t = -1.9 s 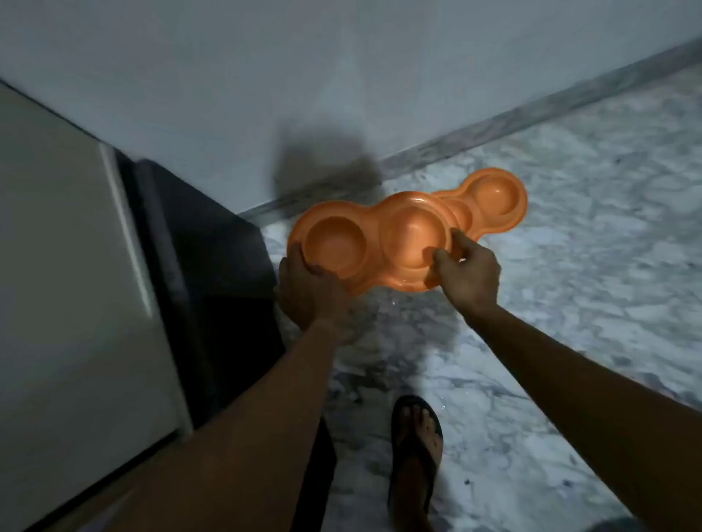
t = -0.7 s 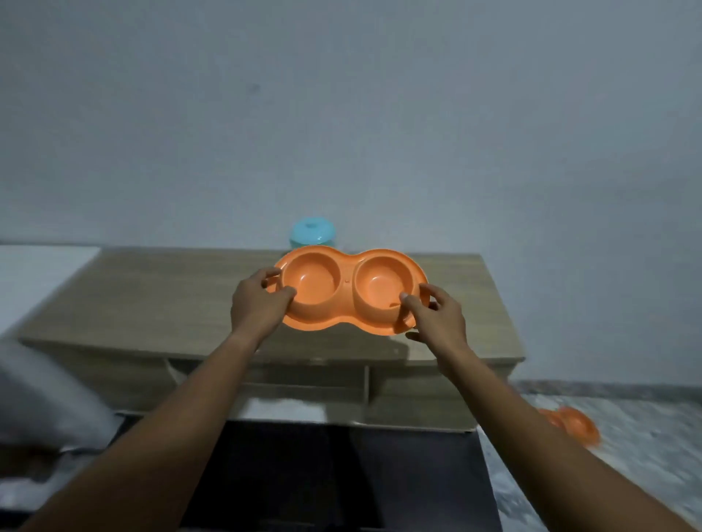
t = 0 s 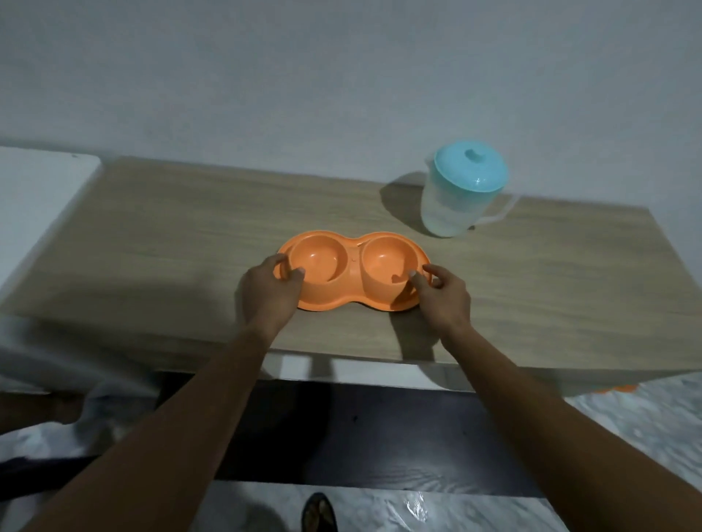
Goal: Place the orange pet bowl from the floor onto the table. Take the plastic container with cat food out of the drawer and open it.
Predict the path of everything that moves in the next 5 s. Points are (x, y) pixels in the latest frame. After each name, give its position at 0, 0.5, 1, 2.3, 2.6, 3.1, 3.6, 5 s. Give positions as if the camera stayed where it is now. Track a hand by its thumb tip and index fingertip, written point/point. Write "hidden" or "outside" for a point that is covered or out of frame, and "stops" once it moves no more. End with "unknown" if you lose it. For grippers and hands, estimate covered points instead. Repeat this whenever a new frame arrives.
clear plastic cat food container: hidden hidden hidden (310, 475) (234, 343) (205, 237) (196, 240) (179, 196)
clear container lid with blue rim: hidden hidden hidden (313, 411) (251, 305) (226, 232) (223, 238) (185, 226)
left hand: (301, 267)/(286, 256) (322, 328)/(302, 298) (300, 399)/(289, 381) (259, 435)/(247, 445) (186, 315)/(169, 314) (184, 225)/(193, 234) (179, 221)/(178, 208) (158, 206)/(164, 199)
right hand: (414, 268)/(426, 264) (413, 356)/(427, 339) (356, 407)/(367, 385) (357, 465)/(348, 469) (304, 322)/(308, 344) (254, 237)/(256, 238) (230, 241)/(268, 248) (239, 253)/(232, 242)

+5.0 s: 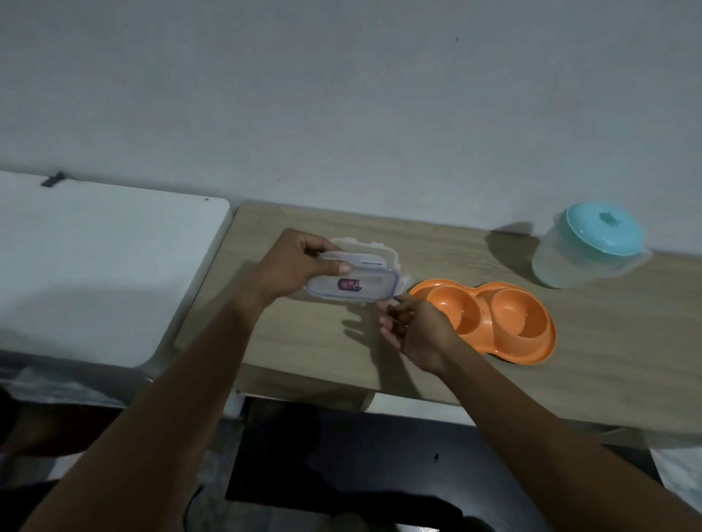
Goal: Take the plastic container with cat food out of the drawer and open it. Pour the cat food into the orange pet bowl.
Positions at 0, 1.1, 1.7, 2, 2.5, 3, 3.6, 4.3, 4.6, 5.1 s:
clear plastic cat food container: (362, 261) (364, 265) (487, 265) (531, 276) (523, 284) (520, 288) (522, 291) (499, 260) (461, 249) (441, 248)
clear container lid with blue rim: (352, 284) (342, 337) stops
left hand: (347, 270)/(345, 262) (334, 267)/(333, 269) (441, 275)/(434, 267) (463, 364)/(455, 299) (442, 358)/(437, 291) (440, 359)/(438, 294) (440, 358)/(438, 295) (469, 339)/(444, 310) (465, 337)/(438, 321) (469, 339)/(440, 315)
right hand: (393, 308)/(386, 297) (399, 273)/(411, 269) (520, 269)/(521, 257) (555, 280)/(580, 254) (528, 286)/(559, 245) (516, 294)/(548, 247) (518, 299)/(550, 251) (523, 267)/(537, 259) (487, 246)/(491, 247) (465, 247)/(468, 251)

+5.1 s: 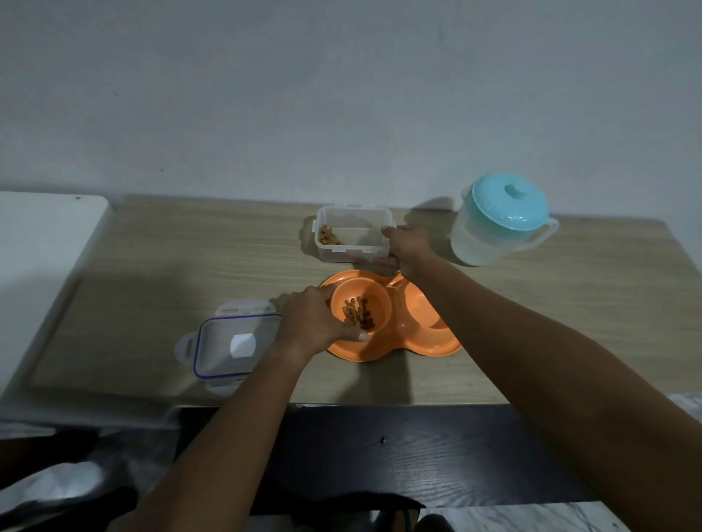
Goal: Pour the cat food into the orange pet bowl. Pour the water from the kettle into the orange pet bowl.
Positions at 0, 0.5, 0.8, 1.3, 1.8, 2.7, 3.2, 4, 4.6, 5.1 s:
clear pitcher with blue lid: (497, 219) (497, 219) (497, 219) (500, 223) (530, 248) (567, 319) (555, 322) (566, 319) (571, 319) (574, 317)
left hand: (371, 336)/(346, 310) (380, 341)/(344, 288) (408, 345)/(353, 281) (414, 349)/(371, 278) stops
right hand: (379, 229)/(385, 233) (421, 245)/(424, 234) (525, 221)/(525, 208) (542, 207)/(528, 232) (571, 232)/(560, 253) (606, 290)/(600, 317) (577, 287)/(585, 312) (589, 285)/(605, 315) (593, 282)/(614, 316) (597, 280)/(617, 313)

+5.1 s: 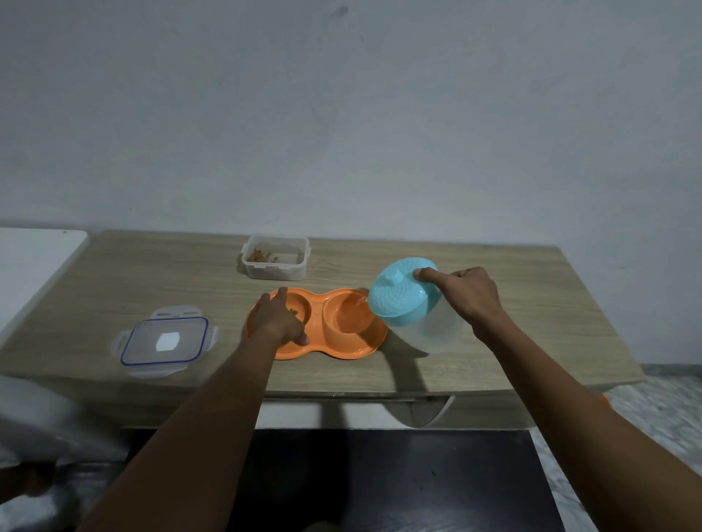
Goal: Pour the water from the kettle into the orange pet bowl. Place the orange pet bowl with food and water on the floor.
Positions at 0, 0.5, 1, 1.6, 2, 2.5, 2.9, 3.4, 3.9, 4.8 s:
orange double pet bowl: (317, 322) (317, 322) (317, 322) (317, 322) (318, 322) (322, 325) (386, 327) (622, 349) outside outside
clear pitcher with blue lid: (412, 303) (414, 296) (386, 248) (359, 239) (357, 243) (357, 243) (357, 243) (357, 243) (357, 243) hidden
left hand: (306, 343)/(281, 286) (306, 344)/(282, 286) (307, 344)/(281, 286) (309, 343)/(280, 286) (286, 305)/(265, 298) (264, 311)/(267, 304) (327, 308)/(326, 295) (556, 318)/(532, 299) outside outside
right hand: (417, 270)/(437, 295) (426, 263)/(437, 286) (403, 224)/(407, 244) (381, 216)/(384, 234) (380, 297)/(381, 310) (376, 318)/(386, 319) (455, 333)/(460, 331) outside outside outside

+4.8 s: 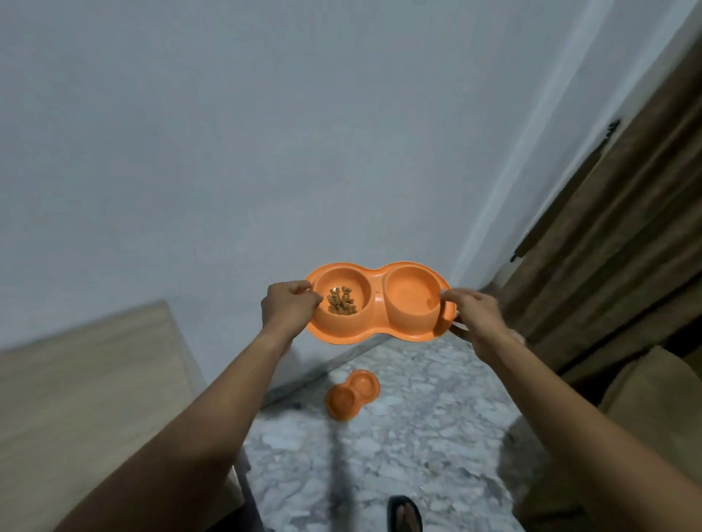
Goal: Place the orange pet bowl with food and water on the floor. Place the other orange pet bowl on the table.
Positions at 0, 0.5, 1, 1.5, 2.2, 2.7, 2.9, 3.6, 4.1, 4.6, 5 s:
orange double pet bowl: (378, 302) (327, 347) (300, 417) (294, 429) stops
orange double pet bowl: (353, 395) (353, 395) (353, 395) (353, 395) (353, 395) (353, 394) (356, 388) (375, 336) (141, 471) hidden outside
left hand: (320, 293)/(311, 281) (296, 359)/(289, 351) (278, 435)/(274, 428) (272, 447)/(266, 442) (337, 401)/(326, 400) (338, 407)/(330, 405) (338, 399)/(329, 393) (328, 344)/(314, 329) outside unknown
right hand: (441, 295)/(440, 294) (360, 338)/(361, 333) (321, 402)/(326, 398) (316, 414)/(321, 407) (355, 388)/(360, 385) (371, 387)/(380, 383) (375, 382)/(383, 381) (421, 333)/(432, 329) (265, 416)/(301, 378) outside outside

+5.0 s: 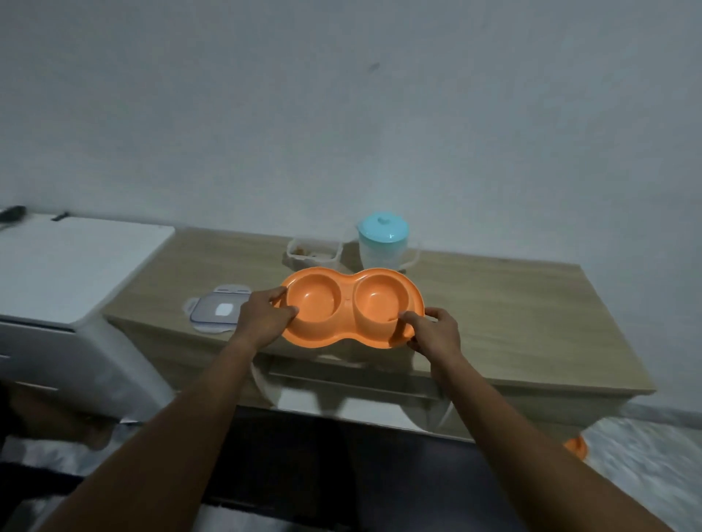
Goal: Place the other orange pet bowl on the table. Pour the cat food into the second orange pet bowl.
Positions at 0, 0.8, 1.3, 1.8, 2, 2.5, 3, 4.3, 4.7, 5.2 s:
orange double pet bowl: (348, 307) (339, 310) stops
clear plastic cat food container: (314, 255) (314, 255) (314, 255) (315, 254) (314, 256) (336, 262) (331, 266) (323, 265) stops
left hand: (297, 305)/(284, 285) (303, 325)/(296, 298) (296, 322)/(289, 298) (287, 319)/(280, 303) (287, 320)/(281, 302) (289, 324)/(283, 299) stops
right hand: (400, 311)/(420, 308) (373, 298)/(392, 293) (329, 250)/(328, 265) (333, 248)/(332, 260) (331, 250)/(327, 257) (348, 268)/(354, 261) (339, 276)/(348, 254) (330, 279)/(344, 248) stops

